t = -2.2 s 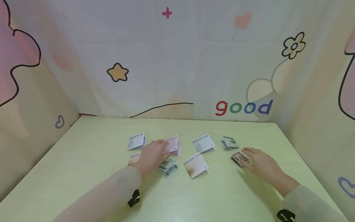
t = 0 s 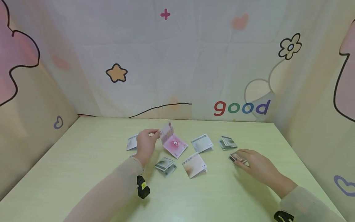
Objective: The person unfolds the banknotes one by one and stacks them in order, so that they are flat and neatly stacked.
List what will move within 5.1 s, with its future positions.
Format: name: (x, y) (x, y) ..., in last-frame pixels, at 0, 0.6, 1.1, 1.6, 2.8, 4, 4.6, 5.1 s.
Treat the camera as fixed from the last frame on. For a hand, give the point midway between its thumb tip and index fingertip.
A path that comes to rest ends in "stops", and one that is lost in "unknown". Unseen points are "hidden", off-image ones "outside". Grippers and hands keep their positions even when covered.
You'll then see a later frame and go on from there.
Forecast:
pink 100 banknote: (171, 141) (171, 136) (176, 138) (184, 143) (193, 163) (201, 187) (202, 192) (202, 193)
left hand: (163, 130) (161, 129) (165, 132) (172, 138) (174, 153) (181, 178) (181, 185) (183, 187)
right hand: (233, 154) (226, 156) (219, 157) (211, 153) (214, 159) (222, 180) (221, 181) (220, 185)

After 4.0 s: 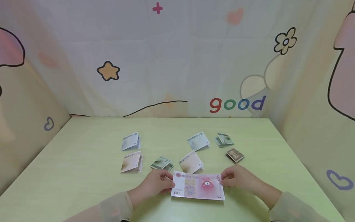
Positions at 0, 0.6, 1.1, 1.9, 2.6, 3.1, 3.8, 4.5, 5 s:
left hand: (177, 178) (178, 185) (180, 186) (181, 193) (159, 152) (142, 141) (137, 138) (122, 129) (120, 130)
right hand: (218, 178) (217, 179) (216, 183) (204, 194) (200, 202) (200, 201) (199, 202) stops

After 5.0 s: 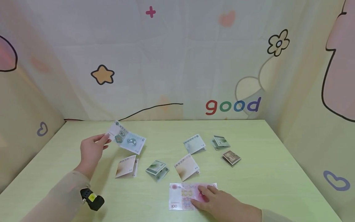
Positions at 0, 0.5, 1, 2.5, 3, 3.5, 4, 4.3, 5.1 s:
green 50 banknote: (126, 138) (134, 141) (146, 145) (177, 158) (180, 165) (186, 169) (189, 172) (190, 175) (193, 182)
left hand: (114, 133) (121, 136) (131, 141) (161, 153) (161, 155) (166, 164) (169, 168) (170, 172) (172, 180)
right hand: (194, 208) (194, 208) (194, 208) (200, 161) (203, 164) (208, 165) (211, 168) (212, 171) (214, 176)

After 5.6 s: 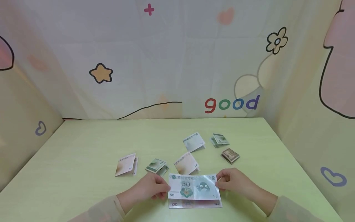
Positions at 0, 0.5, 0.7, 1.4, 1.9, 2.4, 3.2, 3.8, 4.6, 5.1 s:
green 50 banknote: (194, 187) (194, 191) (194, 192) (193, 194) stops
green 50 banknote: (194, 142) (194, 142) (194, 142) (194, 142) (194, 142) (194, 142) (194, 142) (194, 142) (197, 141) (202, 141)
left hand: (172, 185) (173, 190) (173, 193) (174, 191) (179, 194) stops
right hand: (214, 179) (213, 181) (213, 182) (210, 184) (210, 186) (207, 189) (208, 145) (204, 141) (206, 138) (212, 139)

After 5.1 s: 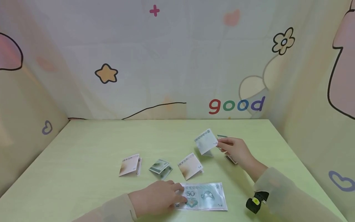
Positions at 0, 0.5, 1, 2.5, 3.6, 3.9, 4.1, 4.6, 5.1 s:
green 50 banknote: (206, 142) (213, 146) (217, 153) (205, 183) (205, 182) (202, 182) (201, 186) (199, 190) (199, 195)
left hand: (183, 198) (182, 197) (183, 195) (198, 177) (185, 177) (183, 175) (183, 177) (179, 182) (178, 187)
right hand: (216, 140) (223, 144) (228, 152) (211, 179) (225, 165) (222, 169) (220, 172) (218, 177) (217, 184)

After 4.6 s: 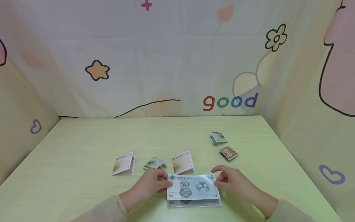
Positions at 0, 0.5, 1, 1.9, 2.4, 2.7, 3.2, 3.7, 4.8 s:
green 50 banknote: (193, 187) (193, 192) stops
left hand: (173, 180) (173, 185) (173, 184) (180, 187) (183, 192) (182, 192) (181, 191) (155, 164) (116, 157)
right hand: (212, 174) (211, 181) (210, 183) (211, 186) (211, 186) (211, 189) (202, 207) stops

